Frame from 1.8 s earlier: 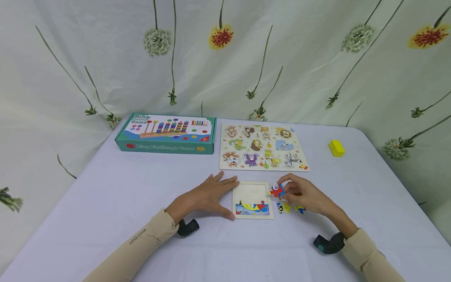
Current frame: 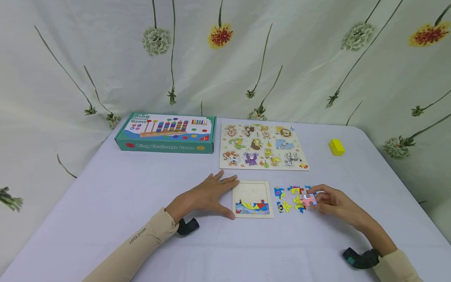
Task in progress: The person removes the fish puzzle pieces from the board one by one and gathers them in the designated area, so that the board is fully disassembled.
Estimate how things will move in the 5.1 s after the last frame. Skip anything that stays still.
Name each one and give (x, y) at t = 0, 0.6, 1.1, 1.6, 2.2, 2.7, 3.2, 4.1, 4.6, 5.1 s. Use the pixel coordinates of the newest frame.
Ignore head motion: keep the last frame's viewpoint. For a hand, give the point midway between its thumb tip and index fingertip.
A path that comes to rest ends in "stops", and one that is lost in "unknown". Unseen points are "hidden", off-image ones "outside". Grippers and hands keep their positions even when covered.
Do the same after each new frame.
right hand: (302, 199) (309, 201) (310, 202) (310, 202) (310, 204) (310, 204) (310, 204) (288, 189) (262, 188) (246, 192)

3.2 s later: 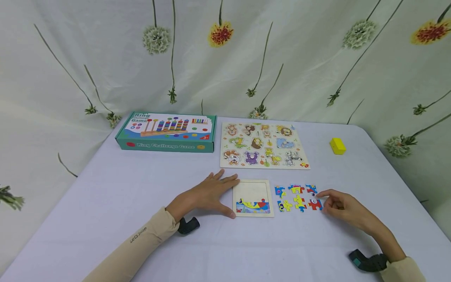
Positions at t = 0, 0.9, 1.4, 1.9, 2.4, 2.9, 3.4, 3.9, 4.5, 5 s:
right hand: (311, 203) (288, 188) (263, 187) (247, 191) (237, 196) (235, 201) stops

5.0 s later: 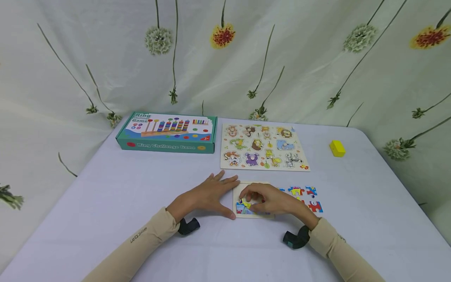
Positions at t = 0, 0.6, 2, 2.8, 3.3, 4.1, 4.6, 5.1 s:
light blue corner puzzle piece with yellow tip: (242, 208) (242, 207) (243, 204) (262, 203) (275, 208) (288, 221) stops
right hand: (236, 203) (234, 203) (235, 199) (255, 199) (267, 203) (280, 215) (280, 219) (281, 219)

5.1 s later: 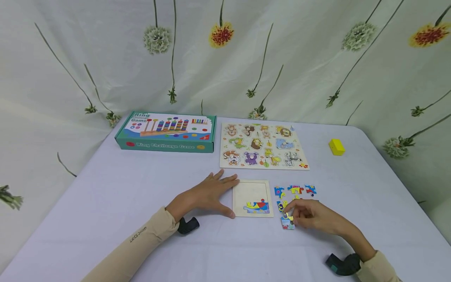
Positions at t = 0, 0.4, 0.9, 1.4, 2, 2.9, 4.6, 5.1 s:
right hand: (280, 218) (280, 217) (279, 216) (280, 218) (272, 208) (248, 199) (247, 207) (247, 206)

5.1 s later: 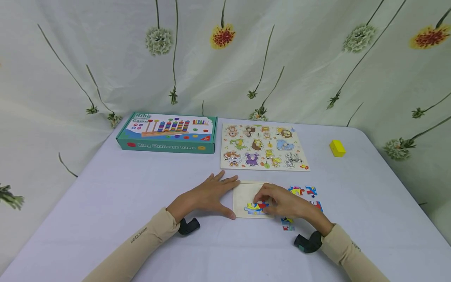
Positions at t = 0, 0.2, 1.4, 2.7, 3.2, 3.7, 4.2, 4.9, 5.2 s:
yellow and blue edge puzzle piece: (253, 208) (253, 208) (253, 207) (255, 201) (262, 204) (271, 204) (283, 207) (294, 212) (298, 215)
right hand: (248, 207) (249, 207) (249, 205) (252, 197) (258, 200) (267, 200) (279, 205) (291, 209) (294, 212)

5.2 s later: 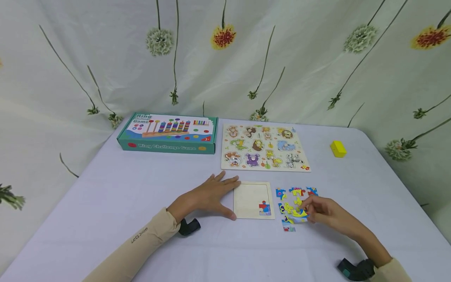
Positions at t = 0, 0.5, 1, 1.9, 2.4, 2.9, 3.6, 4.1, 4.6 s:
yellow and blue edge puzzle piece: (299, 216) (304, 220) (305, 222) stops
right hand: (295, 213) (299, 216) (300, 218) (303, 220) (304, 219) (304, 219) (302, 215) (282, 200) (260, 200)

